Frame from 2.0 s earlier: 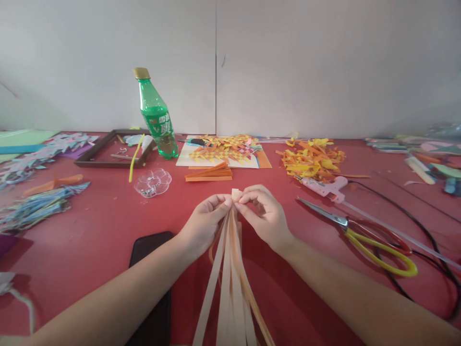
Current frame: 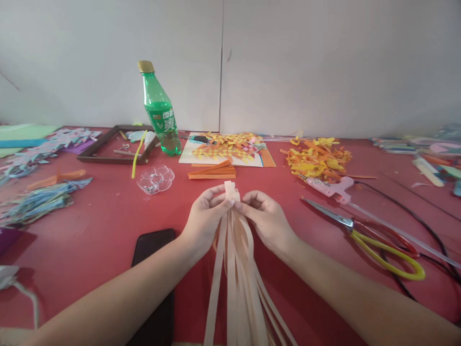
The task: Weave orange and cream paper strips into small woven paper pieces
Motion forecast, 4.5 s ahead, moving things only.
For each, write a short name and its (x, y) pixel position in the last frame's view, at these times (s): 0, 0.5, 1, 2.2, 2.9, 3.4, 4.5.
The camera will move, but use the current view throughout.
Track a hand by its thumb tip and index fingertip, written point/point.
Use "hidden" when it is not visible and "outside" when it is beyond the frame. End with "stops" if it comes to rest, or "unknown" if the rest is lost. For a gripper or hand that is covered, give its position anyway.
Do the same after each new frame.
bundle of long cream-peach paper strips: (238, 261) (238, 262) (238, 263) (239, 266) (242, 271) (241, 270) (241, 266)
left hand: (235, 197)/(228, 189) (235, 197)/(230, 190) (234, 196)/(230, 188) (243, 198)/(233, 202) (243, 198)/(233, 204) (245, 200)/(236, 204) (244, 199)/(240, 206)
right hand: (237, 203)/(245, 204) (238, 202)/(244, 200) (238, 201)/(243, 197) (240, 200)/(245, 200) (244, 198)/(242, 198) (244, 199)/(243, 185) (244, 197)/(246, 191)

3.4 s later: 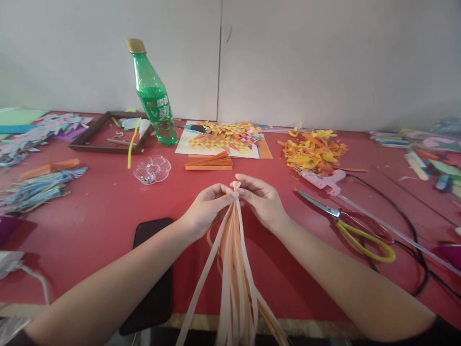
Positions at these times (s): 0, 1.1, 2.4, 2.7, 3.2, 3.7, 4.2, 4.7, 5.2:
bundle of long cream-peach paper strips: (233, 255) (234, 252) (229, 255) (227, 259) (229, 256) (227, 255) (228, 255) (223, 258) (224, 258)
right hand: (239, 191)/(239, 177) (240, 189)/(241, 183) (243, 187)/(238, 180) (240, 190)/(242, 193) (243, 187)/(236, 187) (241, 190)/(240, 186) (240, 188)/(243, 183) (239, 190)/(241, 188) (239, 189)/(237, 190)

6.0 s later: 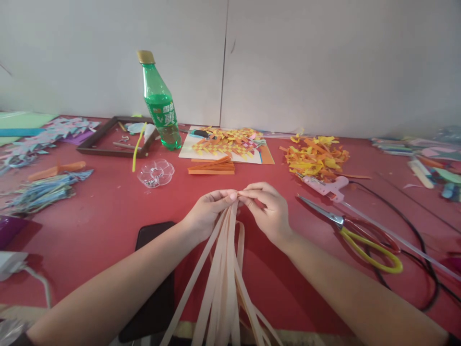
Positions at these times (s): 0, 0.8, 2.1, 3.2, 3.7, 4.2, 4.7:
bundle of long cream-peach paper strips: (223, 264) (224, 270) (235, 209) (225, 206) (232, 220) (229, 216) (216, 197)
left hand: (239, 194)/(236, 197) (245, 199)/(243, 206) (234, 211)/(246, 195) unknown
right hand: (244, 196)/(239, 195) (247, 194)/(244, 197) (287, 206)/(282, 206) (298, 200)/(294, 201) (298, 208)/(292, 209) (289, 182)/(288, 184) (260, 158)/(254, 154)

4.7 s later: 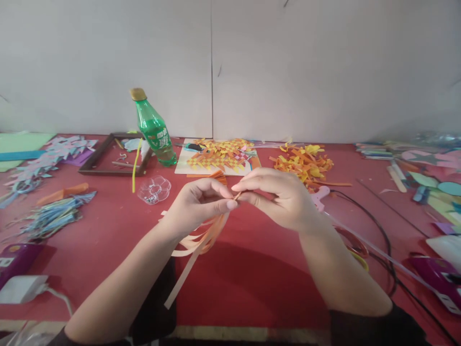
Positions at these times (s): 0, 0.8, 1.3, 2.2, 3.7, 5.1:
bundle of long cream-peach paper strips: (205, 234) (209, 224) (206, 221) (210, 224) (214, 228) (214, 227)
left hand: (238, 204)/(229, 199) (243, 199)/(237, 194) (237, 189)/(230, 186) (242, 198)/(232, 195) (247, 202)/(235, 199) (243, 197)/(236, 196)
right hand: (240, 196)/(235, 193) (250, 193)/(245, 171) (257, 200)/(241, 168) (248, 195)/(248, 192) (249, 196)/(252, 197) (253, 192)/(241, 190)

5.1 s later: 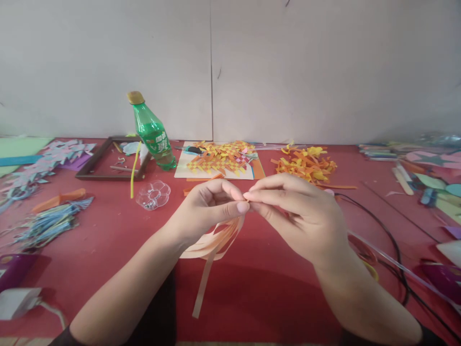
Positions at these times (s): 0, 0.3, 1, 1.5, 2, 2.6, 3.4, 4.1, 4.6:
bundle of long cream-peach paper strips: (215, 240) (215, 240) (213, 247) (206, 250) (210, 222) (208, 221) (206, 220) (204, 216) (208, 218)
left hand: (246, 207)/(238, 205) (248, 206)/(238, 204) (252, 218)/(236, 203) (251, 207)/(249, 214) (210, 225)/(215, 226) (167, 222)/(181, 208) (245, 223)/(250, 215) (247, 221)/(246, 218) (224, 220)/(229, 216)
right hand: (256, 202)/(243, 199) (258, 202)/(242, 201) (257, 209)/(242, 202) (255, 208)/(242, 205) (258, 211)/(254, 213) (263, 216)/(260, 218) (265, 221)/(261, 222) (262, 223)/(256, 225) (264, 223)/(258, 226)

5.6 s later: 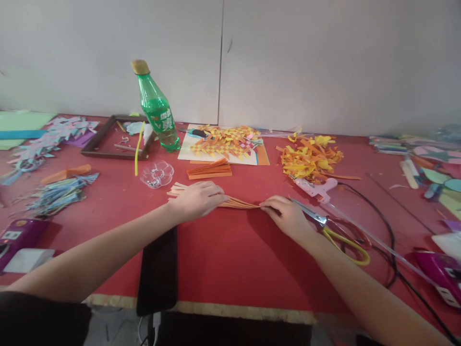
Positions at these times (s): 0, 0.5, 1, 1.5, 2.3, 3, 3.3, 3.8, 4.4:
left hand: (219, 200)/(225, 200) (227, 201)/(234, 202) (218, 200)/(223, 203) (200, 199)/(209, 197) (262, 233)/(260, 202) (230, 207)/(235, 204) (217, 202)/(223, 199) (198, 203)/(202, 194) (230, 207)/(233, 207)

